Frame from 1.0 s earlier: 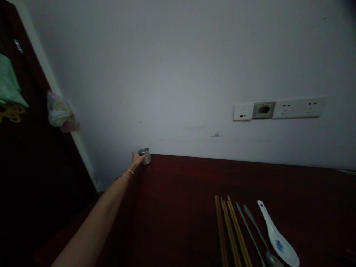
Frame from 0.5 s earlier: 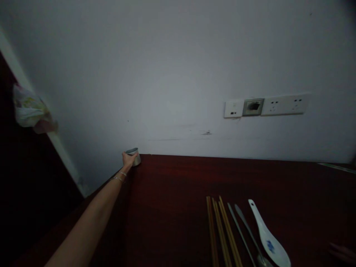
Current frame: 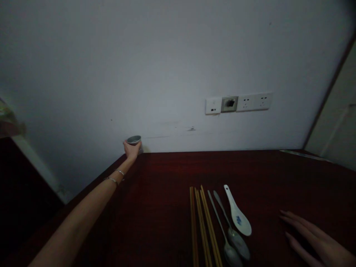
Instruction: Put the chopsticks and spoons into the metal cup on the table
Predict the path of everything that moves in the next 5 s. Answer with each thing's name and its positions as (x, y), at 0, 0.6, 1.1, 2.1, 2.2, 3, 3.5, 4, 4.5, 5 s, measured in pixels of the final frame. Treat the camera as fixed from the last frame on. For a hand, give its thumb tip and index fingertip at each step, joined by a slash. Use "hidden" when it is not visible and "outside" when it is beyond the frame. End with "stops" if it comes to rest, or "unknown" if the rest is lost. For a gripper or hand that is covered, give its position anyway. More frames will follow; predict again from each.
metal cup: (135, 145) (202, 161) (207, 168) stops
pair of reddish-brown chopsticks: (194, 226) (194, 226) (194, 226) (194, 226) (194, 226) (194, 226) (193, 233) (194, 233) (193, 219) (212, 190)
left hand: (141, 142)/(127, 140) (209, 164)/(196, 148) (214, 170)/(203, 155) (209, 171)/(193, 154) (203, 169)/(190, 156) (193, 213)/(186, 219) (198, 216)/(188, 211) (199, 211)/(191, 205) (199, 197)/(191, 196) (216, 168)/(207, 164)

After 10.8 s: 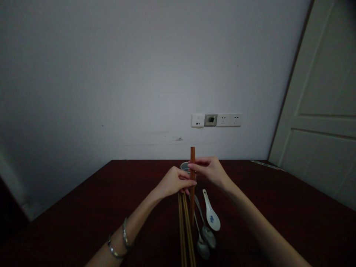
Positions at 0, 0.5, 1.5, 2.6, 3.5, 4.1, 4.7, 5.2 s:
pair of reddish-brown chopsticks: (192, 187) (192, 188) (194, 191) (190, 187) (186, 151) (186, 160) stops
left hand: (197, 183)/(195, 187) (196, 184)/(194, 190) (199, 188)/(195, 194) (194, 184)/(191, 188) (164, 172)/(165, 178) stops
right hand: (190, 166)/(188, 167) (190, 167)/(187, 166) (197, 161)/(194, 152) (190, 161)/(190, 160) (185, 134)/(187, 134) (185, 148)/(186, 147) (184, 149)/(185, 148) (185, 152)/(186, 152)

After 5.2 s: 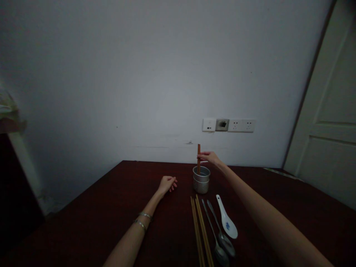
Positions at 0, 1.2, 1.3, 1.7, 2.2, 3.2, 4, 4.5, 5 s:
pair of reddish-brown chopsticks: (199, 163) (232, 157) stops
pair of light bamboo chopsticks: (196, 232) (196, 232) (196, 232) (196, 232) (196, 240) (210, 190) (214, 187) stops
left hand: (176, 177)/(177, 182) (176, 182)/(178, 186) (178, 187)/(179, 190) (194, 210)/(189, 212) (200, 212)/(192, 211) (215, 169)/(208, 168) (219, 175)/(220, 177) (216, 175)/(216, 182) (217, 176)/(216, 182)
right hand: (197, 156)/(198, 155) (243, 190)/(239, 185) (243, 191)/(238, 187) (243, 192)/(237, 188) (243, 192)/(238, 187) (220, 165)/(214, 158) (220, 160)/(217, 161) (217, 162)/(212, 163) (216, 161)/(211, 162)

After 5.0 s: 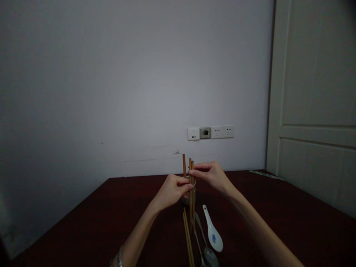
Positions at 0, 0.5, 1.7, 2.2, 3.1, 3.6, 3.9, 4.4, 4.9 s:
pair of light bamboo chopsticks: (192, 198) (193, 198) (193, 199) (194, 199) (194, 201) (193, 201) (193, 201) (192, 203) (191, 166)
left hand: (194, 186)/(195, 192) (194, 188)/(196, 194) (194, 189)/(196, 194) (196, 188)/(196, 194) (196, 190)/(195, 196) (194, 190)/(196, 195) (194, 190)/(195, 195) (194, 192)/(194, 196) (172, 173)/(173, 179)
right hand: (190, 172)/(188, 173) (192, 172)/(189, 173) (192, 172)/(190, 173) (192, 172)/(189, 172) (192, 173)/(190, 161) (191, 172)/(189, 162) (191, 173)/(189, 160) (190, 174)/(191, 172) (190, 146)/(191, 145)

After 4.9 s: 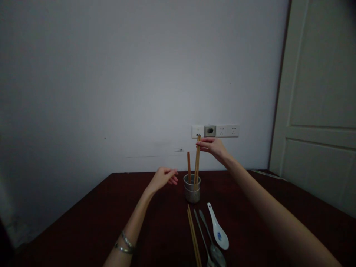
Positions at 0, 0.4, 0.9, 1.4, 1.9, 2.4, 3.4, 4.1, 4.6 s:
pair of light bamboo chopsticks: (197, 164) (194, 159) (193, 170) stops
left hand: (178, 170)/(178, 176) (159, 170)/(159, 176) (157, 169)/(159, 176) (157, 170)/(160, 177) (157, 170)/(160, 178) (158, 171)/(161, 180) (163, 184)/(163, 191) (162, 191)/(163, 194) (192, 221)/(186, 225)
right hand: (198, 144)/(198, 143) (194, 141)/(196, 141) (191, 155)/(192, 154) (190, 158)/(191, 157) (190, 160)/(191, 159) (191, 162)/(191, 161) (230, 188)/(229, 189) (230, 189)/(228, 191) (231, 191)/(228, 191)

